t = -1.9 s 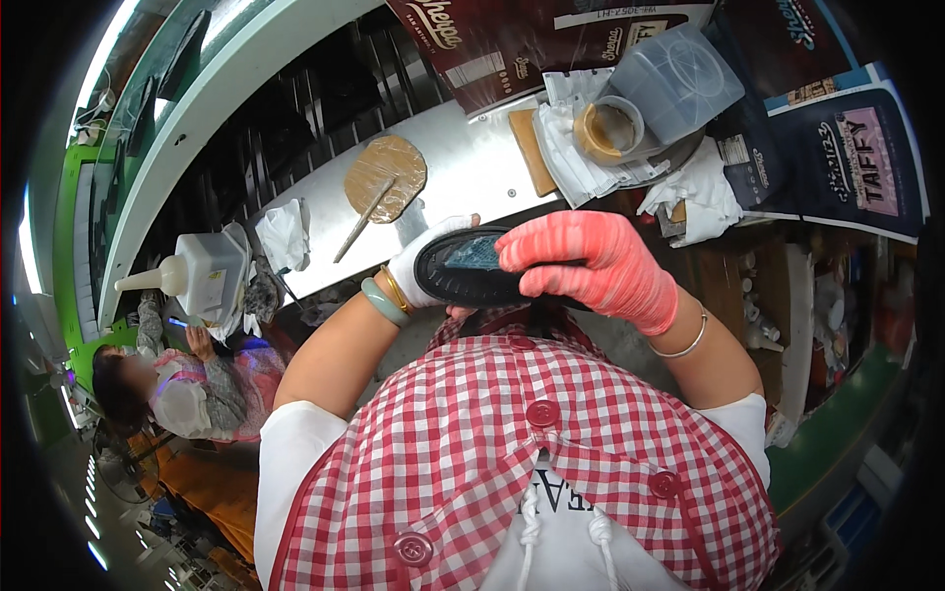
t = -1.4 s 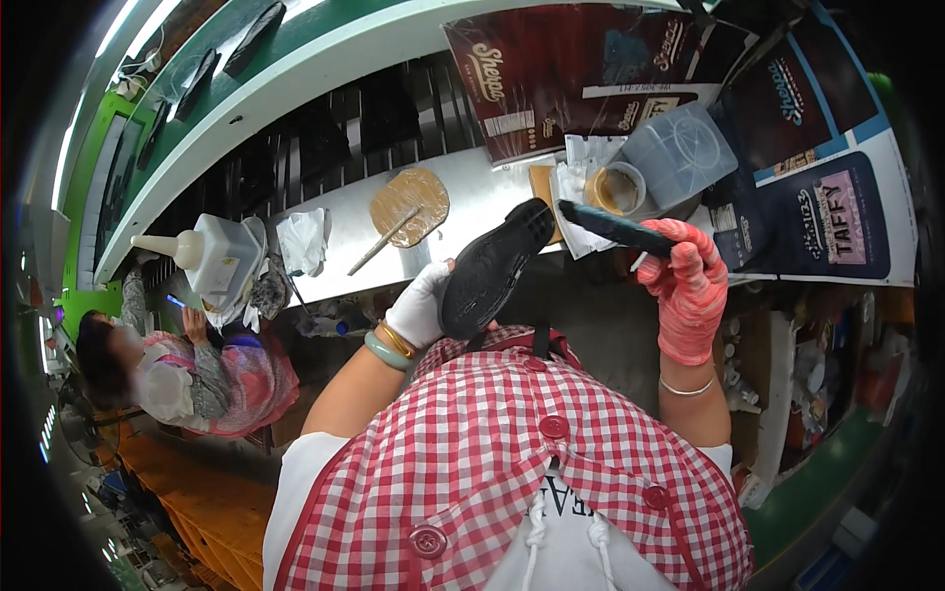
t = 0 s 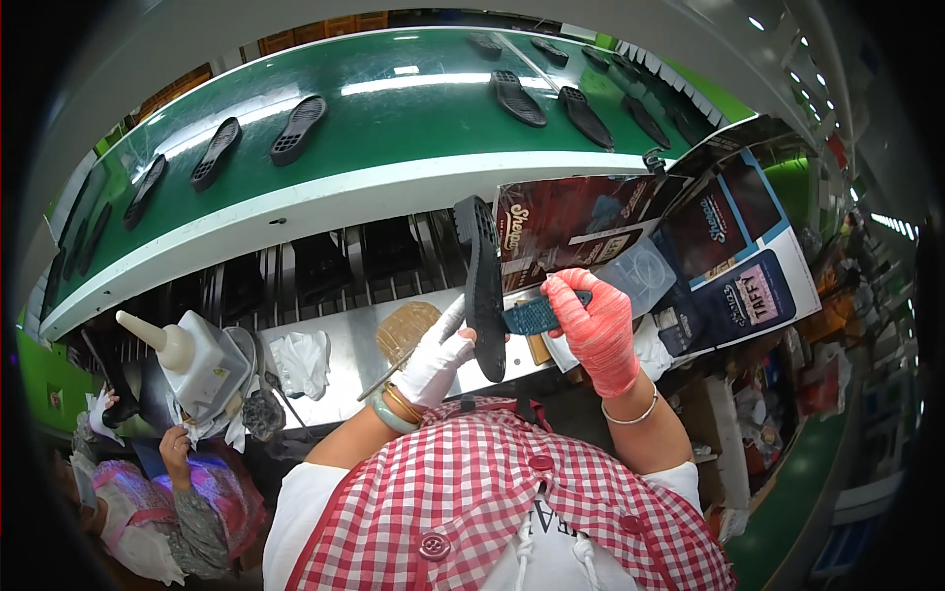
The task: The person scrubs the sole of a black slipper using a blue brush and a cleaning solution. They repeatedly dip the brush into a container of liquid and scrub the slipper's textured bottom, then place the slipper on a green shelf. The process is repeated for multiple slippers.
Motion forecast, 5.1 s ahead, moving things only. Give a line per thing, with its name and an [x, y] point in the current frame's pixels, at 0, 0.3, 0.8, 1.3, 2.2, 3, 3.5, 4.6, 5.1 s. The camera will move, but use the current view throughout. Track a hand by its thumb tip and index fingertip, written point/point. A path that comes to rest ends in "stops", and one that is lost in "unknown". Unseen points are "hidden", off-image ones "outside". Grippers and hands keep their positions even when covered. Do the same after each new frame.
blue scrub brush: [540, 313] [594, 267] [611, 298] [628, 331] [610, 316] [621, 311] [574, 335] [561, 351] [581, 349]
black slipper sole: [483, 287] [475, 275] [410, 102] stops
black slipper sole: [298, 130] [298, 130] [298, 130] [297, 107] [492, 348] [539, 356] [553, 345] [537, 342] [516, 342]
left hand: [470, 327]/[482, 292] [459, 300]/[480, 269] [424, 158]/[430, 153] [295, 114]/[288, 115] [480, 379]/[481, 354] [510, 359]/[533, 360] [528, 347]/[545, 337] [527, 356]/[528, 338] [491, 344]/[513, 338]
right hand: [557, 281]/[549, 284] [655, 258]/[636, 255] [660, 301]/[644, 298] [656, 333]/[647, 331] [613, 315]/[613, 309] [643, 313]/[635, 304] [584, 342]/[588, 331] [586, 344]/[573, 345] [617, 334]/[601, 336]

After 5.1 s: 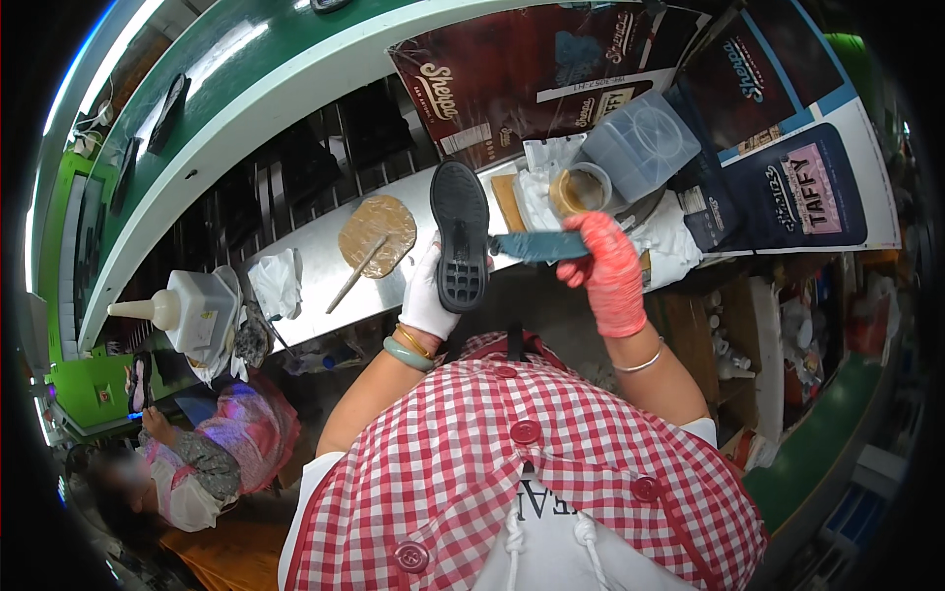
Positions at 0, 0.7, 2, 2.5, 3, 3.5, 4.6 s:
blue scrub brush: [540, 245] [596, 202] [492, 262] [487, 285] [487, 309] [470, 313] [547, 263]
black slipper sole: [461, 236] [467, 257] [458, 253] [460, 234] [484, 260] [488, 313] [470, 288]
left hand: [434, 241]/[466, 230] [426, 262]/[466, 259] [399, 263]/[456, 250] [402, 241]/[455, 222] [416, 241]/[485, 244] [447, 248]/[508, 282] [427, 259]/[468, 273]
right hand: [593, 225]/[572, 226] [610, 198]/[611, 196] [520, 239]/[505, 239] [511, 266]/[499, 266] [508, 288]/[497, 287] [477, 271]/[472, 286] [590, 229]/[574, 235]

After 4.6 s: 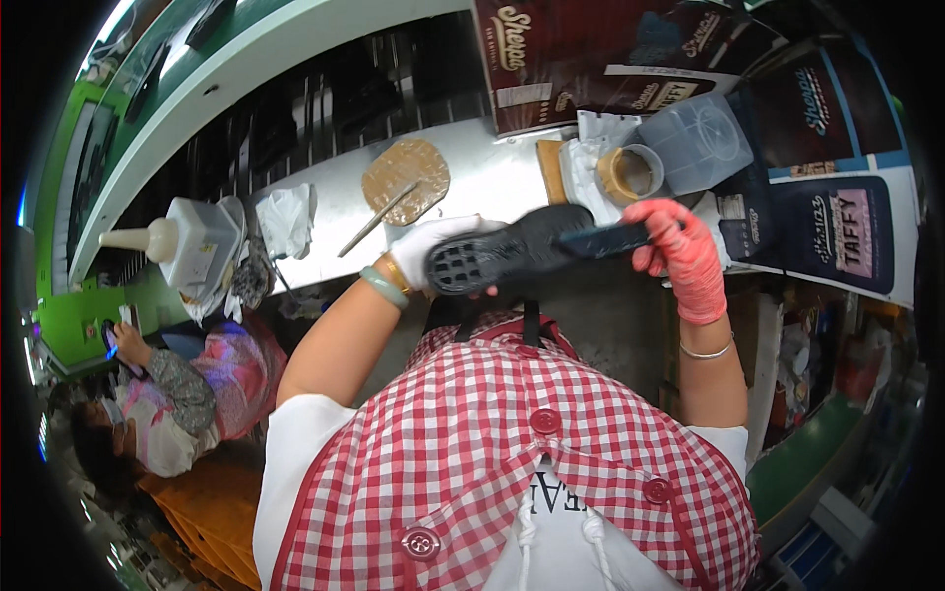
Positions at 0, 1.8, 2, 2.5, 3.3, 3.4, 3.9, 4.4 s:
blue scrub brush: [605, 239] [576, 217] [603, 194] [602, 210] [591, 233] [590, 225] [558, 279] [531, 279]
black slipper sole: [509, 251] [510, 208] [515, 212] [521, 217] [519, 205] [519, 206] [519, 213] [516, 267]
left hand: [469, 212]/[508, 234] [474, 251]/[532, 237] [485, 273]/[531, 250] [489, 265]/[538, 250] [468, 223]/[535, 226] [469, 226]/[533, 229] [461, 223]/[528, 224] [485, 222]/[530, 243]
right hand: [658, 215]/[636, 216] [618, 211]/[597, 198] [648, 188]/[627, 175] [644, 195]/[619, 193] [632, 223]/[609, 216] [636, 216]/[611, 209] [592, 257]/[570, 257] [551, 243]/[536, 252]

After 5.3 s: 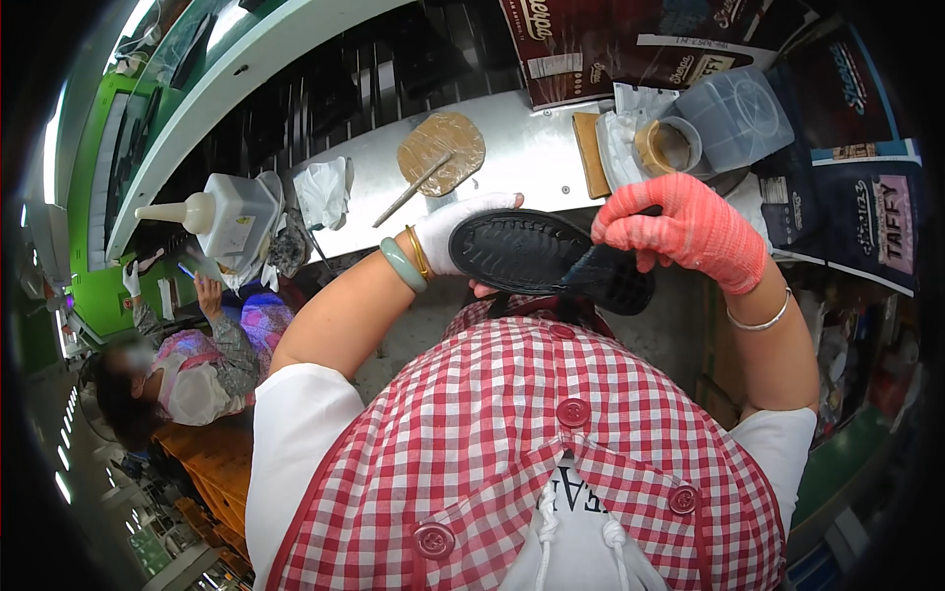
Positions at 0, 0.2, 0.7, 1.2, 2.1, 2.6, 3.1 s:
blue scrub brush: [594, 266] [617, 245] [587, 246] [720, 189] [701, 206] [693, 172] [678, 161]
black slipper sole: [549, 259] [545, 252] [544, 238] [498, 124] outside stops
left hand: [513, 196]/[529, 233] [507, 193]/[531, 238] [504, 187]/[541, 231] [396, 139]/[474, 125] [543, 214]/[543, 180] [529, 226]/[542, 182] [530, 225]/[543, 182]
right hand: [614, 232]/[605, 236] [651, 232]/[641, 231] [626, 288]/[621, 255] [763, 223]/[749, 201] [745, 224]/[731, 213] [721, 179]/[712, 176] [700, 166]/[696, 166]

